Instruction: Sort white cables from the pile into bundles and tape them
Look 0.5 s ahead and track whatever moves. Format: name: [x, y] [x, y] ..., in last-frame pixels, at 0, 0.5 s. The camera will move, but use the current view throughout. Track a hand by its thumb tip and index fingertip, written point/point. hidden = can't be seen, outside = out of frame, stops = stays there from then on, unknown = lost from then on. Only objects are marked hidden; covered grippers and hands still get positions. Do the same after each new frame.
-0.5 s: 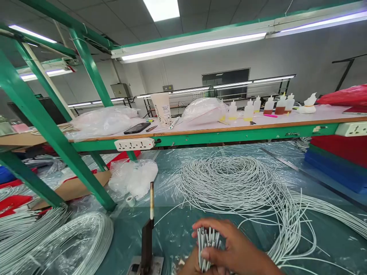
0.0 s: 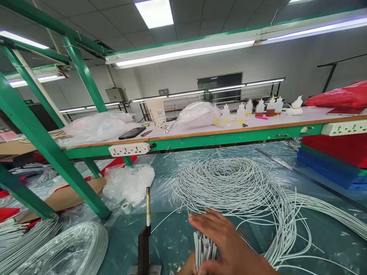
bundle of white cables: [205, 251] [185, 232]
left hand: outside/[217, 245] [195, 221]/[197, 240]
right hand: outside/[187, 222] [213, 264]/[208, 200]

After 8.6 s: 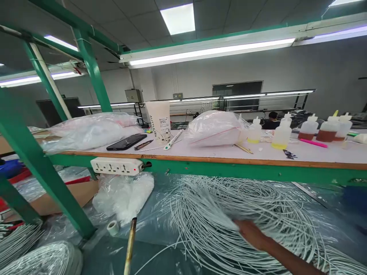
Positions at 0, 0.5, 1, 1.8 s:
bundle of white cables: [222, 218] [233, 232] [240, 243] [250, 210]
right hand: [242, 215]/[232, 208] [253, 237]/[241, 230] [253, 248]/[248, 246] [274, 223]/[269, 223]

